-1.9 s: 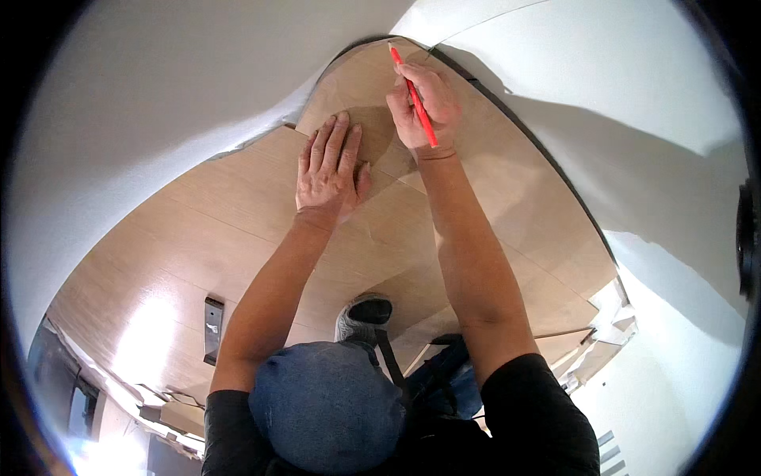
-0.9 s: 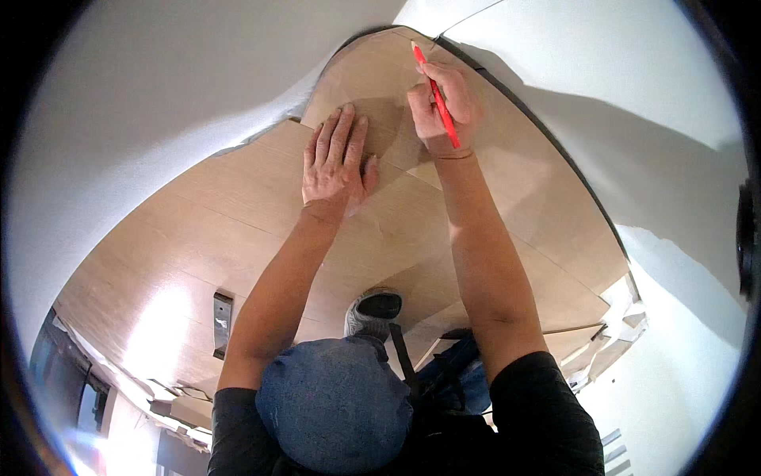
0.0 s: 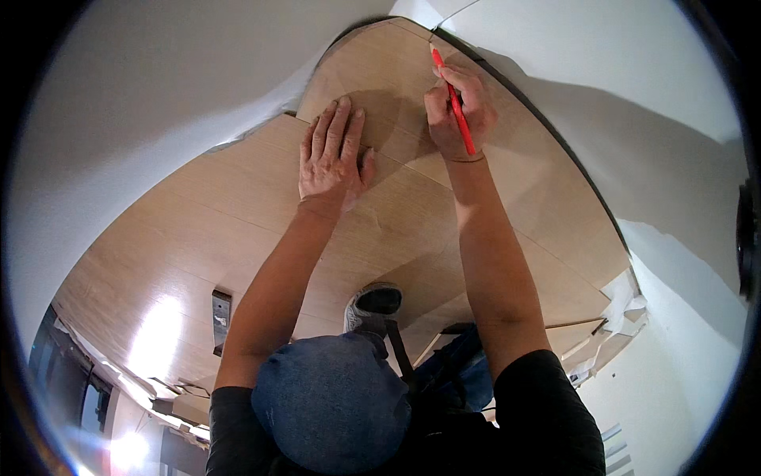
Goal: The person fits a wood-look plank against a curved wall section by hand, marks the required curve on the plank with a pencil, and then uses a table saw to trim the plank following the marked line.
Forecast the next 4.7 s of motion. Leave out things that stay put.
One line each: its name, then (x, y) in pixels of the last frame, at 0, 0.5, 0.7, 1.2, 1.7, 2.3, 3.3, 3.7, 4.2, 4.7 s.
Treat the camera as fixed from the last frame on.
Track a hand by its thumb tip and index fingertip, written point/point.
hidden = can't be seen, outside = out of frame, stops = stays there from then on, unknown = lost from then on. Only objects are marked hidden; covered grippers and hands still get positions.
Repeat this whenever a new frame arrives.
red pencil: (453, 99) (413, 82) (411, 80) (413, 81) (411, 81) (405, 81) (390, 86) (382, 89) (377, 92) (372, 96)
right hand: (443, 81)/(443, 67) (398, 70)/(404, 53) (395, 68)/(401, 51) (400, 65)/(402, 49) (400, 68)/(398, 53) (396, 67)/(391, 52) (380, 71)/(372, 55) (369, 76)/(364, 63) (362, 81)/(360, 68) (359, 87)/(354, 74)

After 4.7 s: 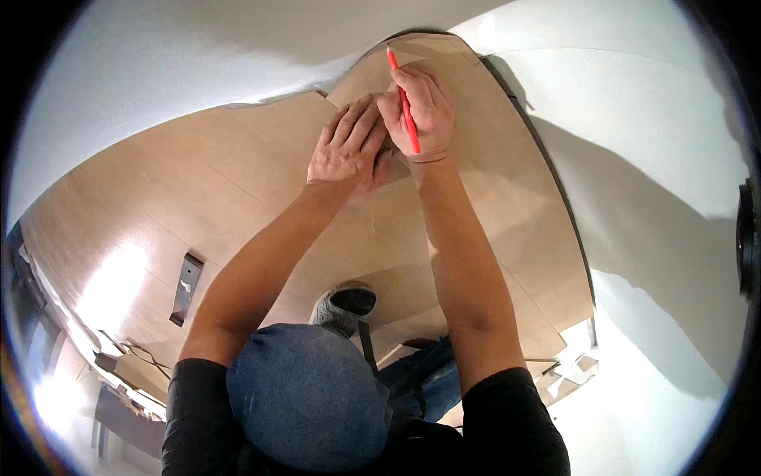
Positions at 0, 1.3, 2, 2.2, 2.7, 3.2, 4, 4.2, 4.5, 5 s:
red pencil: (404, 100) (390, 115) (404, 95) (401, 96) (394, 104) (391, 114) (372, 130) (370, 133) (367, 133) (360, 134)
left hand: (384, 154)/(387, 113) (372, 180)/(374, 140) (370, 179)/(374, 138) (371, 179)/(375, 137) (371, 179)/(374, 137) (372, 179)/(375, 142) (374, 184)/(372, 148) stops
right hand: (394, 88)/(396, 74) (383, 99)/(379, 88) (393, 85)/(401, 69) (392, 84)/(397, 70) (388, 91)/(387, 76) (388, 98)/(383, 90) (362, 120)/(362, 111) (357, 121)/(358, 113) (356, 120)/(356, 113) (346, 126)/(347, 117)

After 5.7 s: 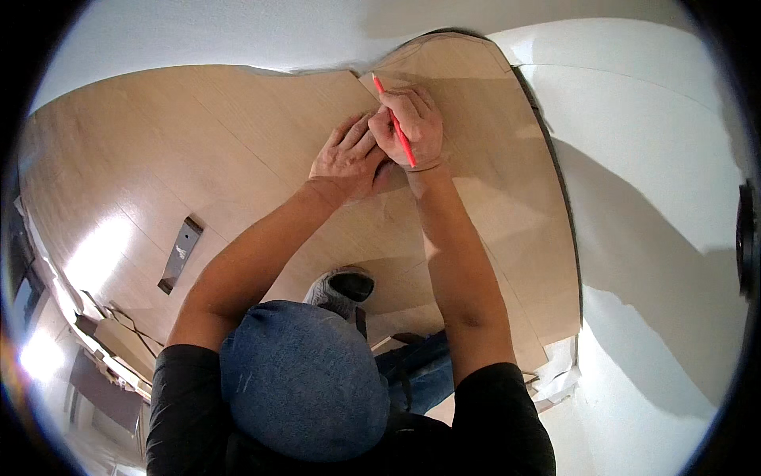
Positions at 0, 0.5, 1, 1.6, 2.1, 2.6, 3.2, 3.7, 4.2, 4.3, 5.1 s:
red pencil: (395, 120) (410, 114) (421, 102) (432, 86) (426, 94) (518, 128) (510, 128) (509, 131) (507, 131) (505, 127) (473, 110)
right hand: (388, 106)/(385, 96) (404, 99)/(403, 90) (414, 88)/(418, 78) (425, 71)/(431, 63) (420, 77)/(425, 68) (506, 103)/(518, 103) (507, 103)/(512, 104) (502, 106)/(509, 105) (502, 103)/(506, 104) (497, 106)/(505, 104) (457, 93)/(465, 82)

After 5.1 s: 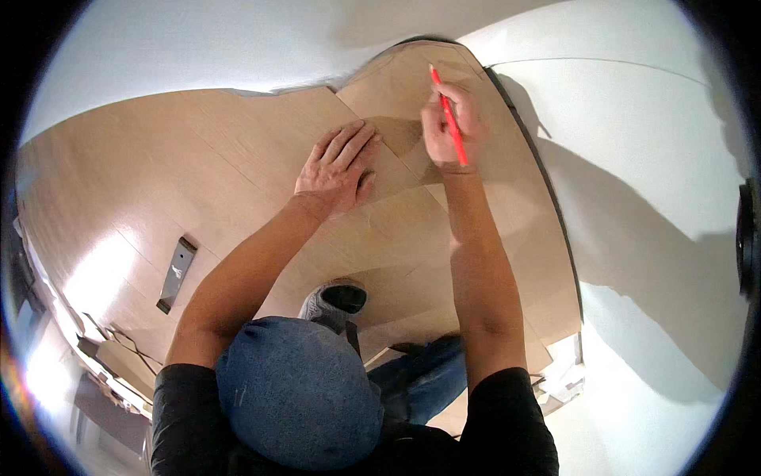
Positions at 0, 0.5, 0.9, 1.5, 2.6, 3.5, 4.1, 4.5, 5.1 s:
red pencil: (449, 115) (431, 96) (454, 100) (427, 96) (450, 98) (455, 102) (436, 98) (430, 99) (428, 100)
right hand: (432, 100)/(439, 89) (418, 84)/(423, 68) (441, 85)/(449, 70) (417, 82)/(418, 70) (440, 85)/(447, 70) (446, 89)/(452, 73) (428, 83)/(428, 68) (419, 87)/(421, 73) (420, 85)/(416, 69)

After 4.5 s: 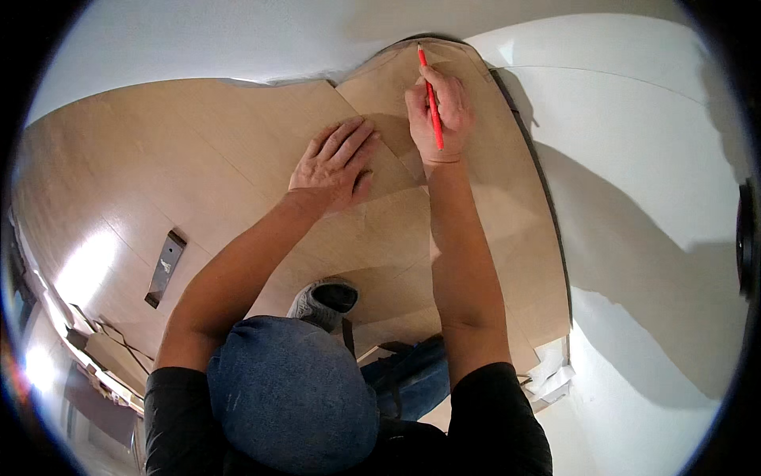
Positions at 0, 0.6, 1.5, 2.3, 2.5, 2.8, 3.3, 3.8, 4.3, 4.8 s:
red pencil: (432, 98) (430, 99) (430, 101) (420, 111) (416, 112) (408, 116) (395, 120) (375, 126) (421, 246) (539, 229)
wood-look plank with curved end: (501, 205) (501, 205) (501, 205) (501, 205) (501, 205) (501, 205) (501, 205) (501, 205) (501, 205) (510, 224)
left hand: (367, 176)/(376, 135) (367, 175)/(377, 135) (367, 177)/(376, 135) (367, 177)/(378, 133) (367, 177)/(377, 133) (368, 175)/(377, 133) (370, 177)/(374, 137) (371, 180)/(370, 146) (363, 171)/(374, 133) (361, 161)/(371, 129)
right hand: (421, 86)/(424, 71) (422, 84)/(419, 67) (418, 86)/(420, 74) (409, 96)/(409, 84) (406, 100)/(405, 86) (399, 101)/(396, 88) (388, 105)/(383, 96) (363, 113)/(362, 104) (415, 235)/(415, 227) (539, 235)/(555, 225)

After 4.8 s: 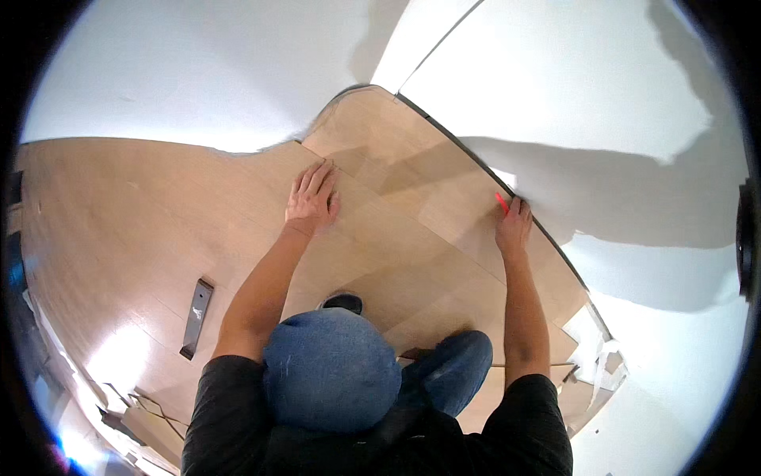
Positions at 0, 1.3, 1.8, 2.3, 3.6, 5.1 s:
red pencil: (503, 205) hidden hidden hidden hidden outside
wood-look plank with curved end: (478, 212) (627, 445) hidden outside outside outside
left hand: (333, 194)/(334, 168) (560, 460)/(594, 411) unknown

